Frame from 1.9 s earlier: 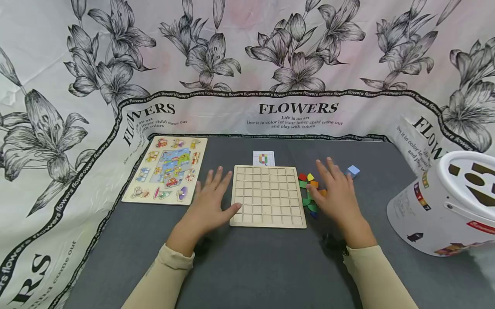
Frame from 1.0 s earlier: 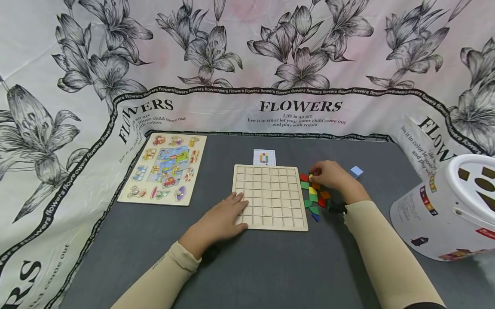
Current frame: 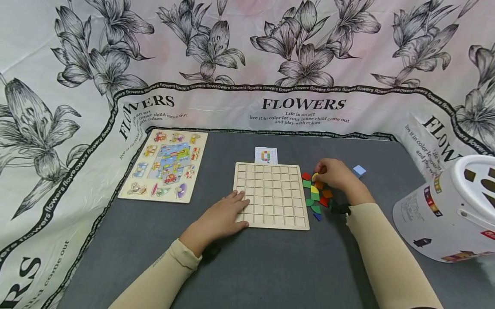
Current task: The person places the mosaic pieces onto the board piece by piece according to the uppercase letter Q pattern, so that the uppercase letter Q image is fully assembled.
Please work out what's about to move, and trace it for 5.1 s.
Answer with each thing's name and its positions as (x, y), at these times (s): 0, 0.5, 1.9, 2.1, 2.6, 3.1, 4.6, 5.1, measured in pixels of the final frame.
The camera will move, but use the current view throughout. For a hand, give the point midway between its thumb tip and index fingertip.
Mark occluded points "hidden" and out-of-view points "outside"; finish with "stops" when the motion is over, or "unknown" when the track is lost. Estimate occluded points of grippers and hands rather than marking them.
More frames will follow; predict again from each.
yellow quarter-circle mosaic tile: (315, 177) (274, 167) (258, 176) stops
red square mosaic tile: (306, 177) (306, 177) (306, 177) (306, 177) (306, 177) (306, 176) (268, 174) (268, 176)
right hand: (318, 176) (279, 164) (263, 174) (264, 171) (304, 165) (308, 176) (272, 171) (272, 173)

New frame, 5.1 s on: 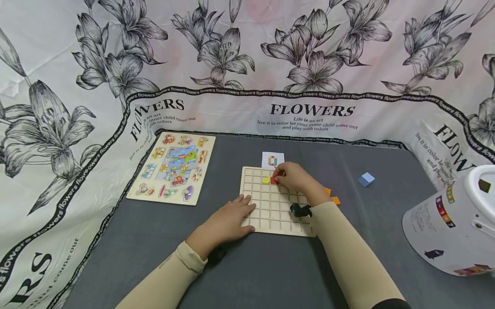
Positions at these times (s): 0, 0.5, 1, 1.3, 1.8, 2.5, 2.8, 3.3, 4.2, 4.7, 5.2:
yellow quarter-circle mosaic tile: (322, 197) (322, 197) (322, 197) (322, 197) (320, 195) (317, 192) (317, 191) (295, 175) (282, 180) stops
right hand: (278, 178) (278, 178) (306, 169) (324, 180) (323, 196) (320, 195) (320, 194) (299, 174) (284, 179) stops

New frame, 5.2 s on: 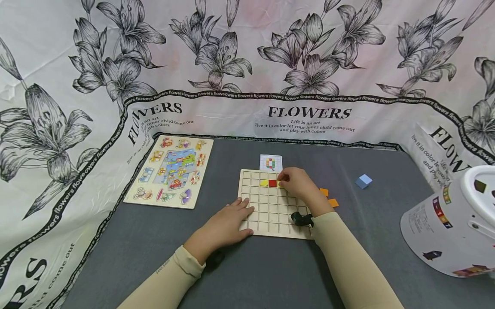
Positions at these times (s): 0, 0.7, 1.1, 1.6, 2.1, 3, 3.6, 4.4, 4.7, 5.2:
green square mosaic tile: (311, 191) (311, 191) (311, 191) (311, 189) (311, 189) (282, 188) (283, 192) stops
right hand: (283, 182) (312, 174) (328, 188) (318, 188) (315, 189) (288, 184) (287, 188) (288, 188) (303, 187) (322, 205)

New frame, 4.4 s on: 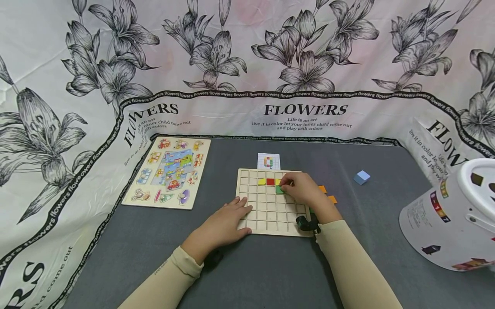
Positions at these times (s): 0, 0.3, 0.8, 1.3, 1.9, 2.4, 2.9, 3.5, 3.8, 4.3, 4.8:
green square mosaic tile: hidden hidden (317, 203) (317, 203) (308, 196) (281, 195) stops
right hand: (285, 186) (301, 185) (319, 203) (320, 204) (312, 195) (286, 192) (285, 196) (283, 194) (279, 194) (304, 184) (329, 191)

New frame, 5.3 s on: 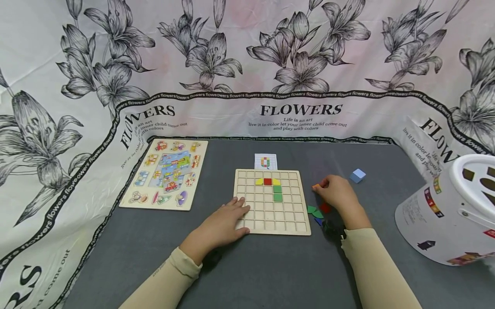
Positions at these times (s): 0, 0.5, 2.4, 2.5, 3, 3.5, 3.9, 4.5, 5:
orange square mosaic tile: (316, 187) (321, 186) (258, 188) stops
orange square mosaic tile: (327, 198) (327, 198) (327, 198) (327, 198) (327, 198) (326, 197) (326, 197) (300, 188) (258, 194)
right hand: (320, 188) (326, 185) (263, 186) (265, 185) (316, 187) (330, 200) (330, 199) (305, 187) (263, 191)

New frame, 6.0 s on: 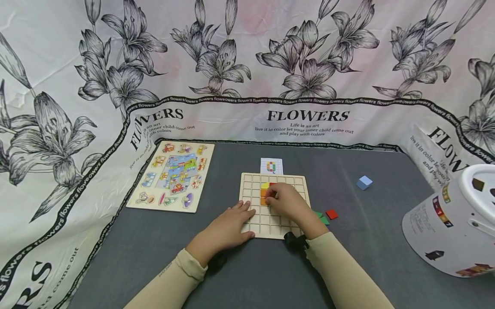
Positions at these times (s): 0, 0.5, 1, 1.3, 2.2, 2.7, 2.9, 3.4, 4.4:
green quarter-circle mosaic tile: (319, 215) (319, 215) (317, 214) (316, 214) (264, 209) stops
right hand: (271, 199) (315, 204) (317, 215) (317, 215) (267, 206) (270, 208) (268, 211) (286, 199) (336, 215)

